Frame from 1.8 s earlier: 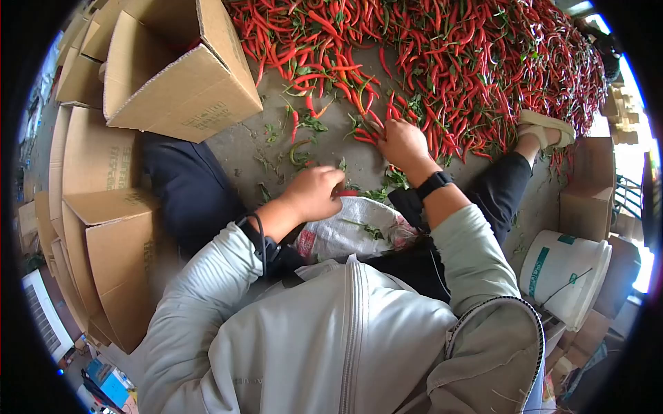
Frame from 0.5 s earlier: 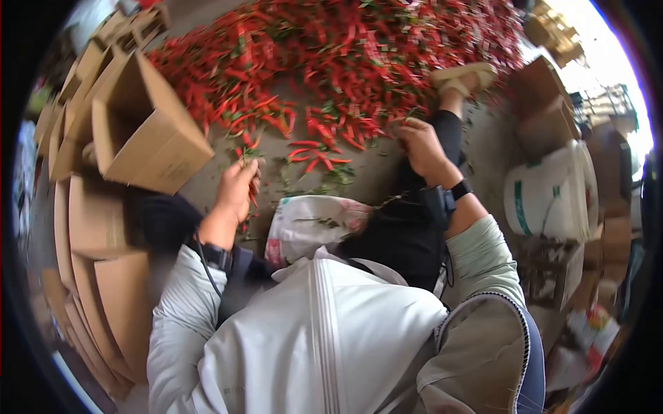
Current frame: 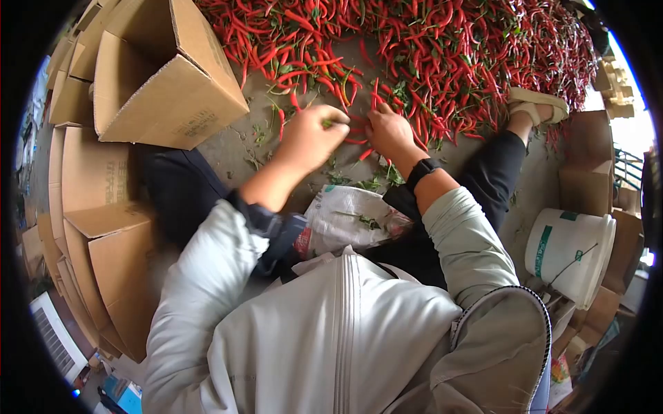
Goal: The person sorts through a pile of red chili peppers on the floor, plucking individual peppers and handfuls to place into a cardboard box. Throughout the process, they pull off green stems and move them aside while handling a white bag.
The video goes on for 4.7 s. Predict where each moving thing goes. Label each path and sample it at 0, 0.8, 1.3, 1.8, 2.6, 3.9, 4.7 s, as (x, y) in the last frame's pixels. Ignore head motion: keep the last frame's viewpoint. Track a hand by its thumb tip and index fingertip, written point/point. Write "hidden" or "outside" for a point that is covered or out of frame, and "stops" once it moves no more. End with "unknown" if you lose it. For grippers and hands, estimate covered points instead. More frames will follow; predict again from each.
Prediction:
bunch of red chili peppers: (329, 123) (326, 144) (335, 159) (328, 151) (295, 165) (348, 207) (347, 207)
small handful of red chili peppers: hidden (398, 150) (389, 143) (396, 105) (411, 121) (377, 217) (363, 222)
left hand: (345, 129)/(343, 119) (328, 148)/(325, 138) (336, 167)/(332, 158) (330, 159)/(330, 152) (297, 137)/(306, 139) (360, 193)/(361, 208) (312, 162)/(331, 178)
right hand: (369, 128)/(373, 117) (400, 159)/(401, 146) (388, 156)/(395, 147) (391, 115)/(403, 111) (405, 133)/(412, 132) (357, 233)/(357, 224) (340, 238)/(347, 217)

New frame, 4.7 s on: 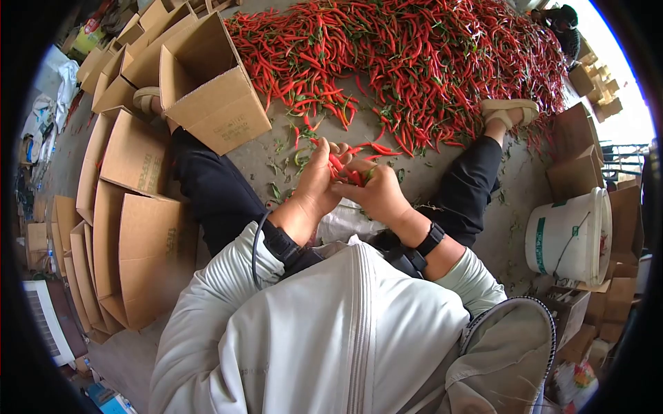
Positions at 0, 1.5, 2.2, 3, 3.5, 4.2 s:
bunch of red chili peppers: (344, 169) (384, 130) (328, 122) (347, 146) (368, 148) (349, 141)
thin red chili pepper: hidden hidden (345, 114) (385, 151) (457, 178) hidden
left hand: (320, 139)/(333, 151) (365, 117)/(372, 113) (348, 127)/(342, 117) (357, 137)/(357, 139) (374, 143)/(377, 140) (355, 125)/(355, 125)
right hand: (339, 188)/(344, 176) (403, 105)/(380, 102) (353, 119)/(347, 115) (412, 145)/(404, 135) (463, 176)/(462, 166) (367, 179)/(360, 176)

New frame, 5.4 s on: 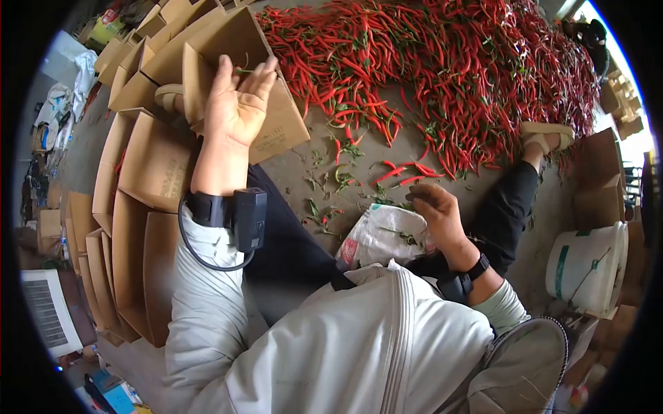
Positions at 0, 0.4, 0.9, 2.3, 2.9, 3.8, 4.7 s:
bunch of red chili peppers: hidden (420, 173) (428, 161) (455, 200) (440, 205) (403, 166) (240, 69)
red chili pepper: (392, 173) (392, 173) (398, 167) (411, 160) (410, 176) hidden hidden
left hand: (223, 56)/(247, 62) (340, 124)/(347, 121) (390, 168)/(398, 159) (404, 167)/(406, 161) (417, 185)/(420, 180) (403, 180)/(415, 174) (238, 36)/(247, 38)
right hand: (416, 202)/(412, 190) (424, 185)/(424, 177) (429, 168)/(433, 162) (465, 174)/(459, 171) (440, 184)/(436, 188) (412, 176)/(406, 159) (435, 186)/(429, 176)

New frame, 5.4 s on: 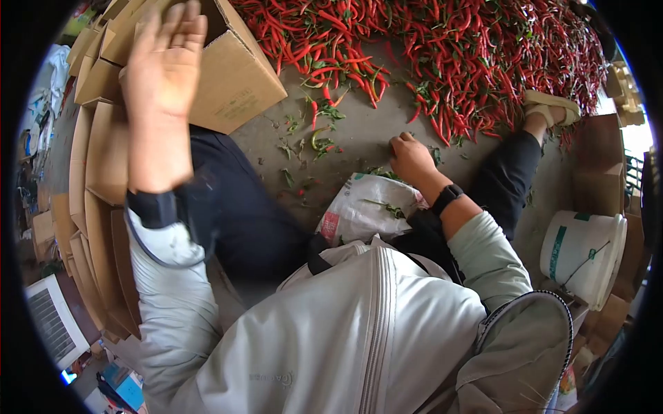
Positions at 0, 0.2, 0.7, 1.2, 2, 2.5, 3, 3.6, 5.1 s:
bunch of red chili peppers: hidden hidden (320, 125) (352, 138) (355, 132) (367, 140) (375, 133) (388, 144) (363, 99)
small handful of red chili peppers: hidden hidden hidden hidden hidden hidden hidden (424, 117) (438, 102)
left hand: (155, 19)/(165, 9) (268, 58)/(277, 54) (322, 135)/(322, 126) (340, 139)/(346, 132) (356, 130)/(359, 120) (374, 141)/(376, 141) (386, 137)/(387, 132) (384, 146)/(388, 139) (370, 112)/(362, 72)
right hand: (396, 158)/(395, 148) (393, 151)/(394, 144) (362, 85)/(349, 72) (397, 105)/(390, 103) (422, 109)/(419, 110) (462, 118)/(457, 114) (435, 146)/(437, 137) (422, 125)/(427, 114) (432, 110)/(433, 109)

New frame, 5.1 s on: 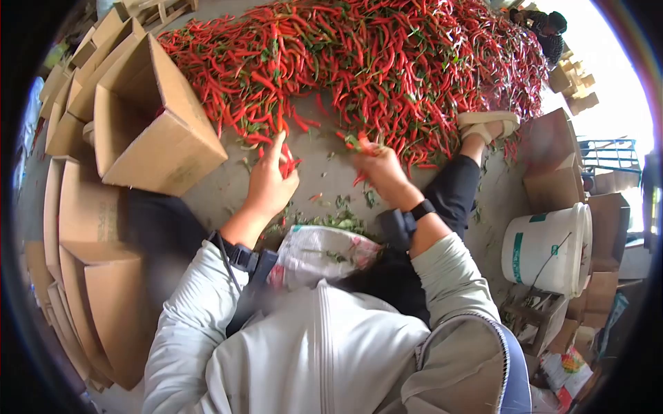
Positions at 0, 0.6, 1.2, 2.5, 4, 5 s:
bunch of red chili peppers: (286, 160) (315, 209) (336, 242) (196, 135) hidden hidden
small handful of red chili peppers: (359, 149) (337, 233) hidden hidden hidden hidden
left hand: (294, 171)/(283, 135) (324, 208)/(311, 171) (305, 208)/(308, 168) (210, 204)/(221, 192) (250, 205)/(248, 186) (252, 189)/(250, 177)
right hand: (354, 159)/(357, 157) (354, 202)/(330, 191) unknown

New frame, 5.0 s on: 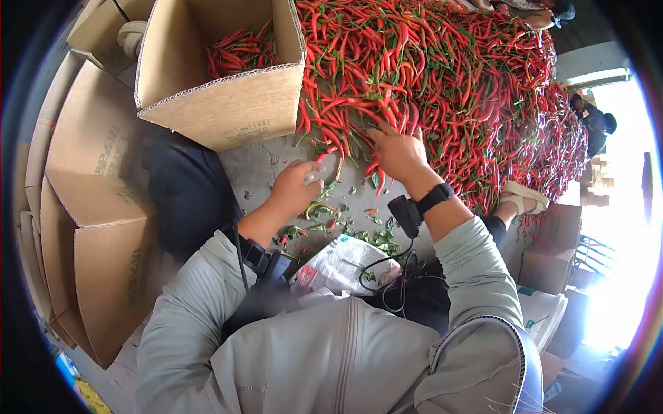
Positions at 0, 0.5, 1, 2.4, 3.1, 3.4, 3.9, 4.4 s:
bunch of red chili peppers: hidden hidden hidden hidden (398, 213) (368, 200) (372, 193) (354, 200)
small handful of red chili peppers: hidden (353, 204) (353, 204) (353, 204) (353, 204) (353, 204) (341, 215) (335, 228)
left hand: (320, 184)/(320, 168) (319, 193)/(321, 177) (315, 200)/(318, 189) (338, 195)/(342, 185) (348, 219)/(348, 210) (323, 215)/(326, 207) (329, 247)/(337, 232) (322, 256)/(328, 241)
right hand: (385, 158)/(372, 133) (410, 228)/(395, 206) (546, 323)/(552, 307) (382, 191)/(390, 189) (397, 225)/(393, 217) (366, 209)/(378, 205) (366, 209)/(373, 203) (344, 212)/(351, 210)

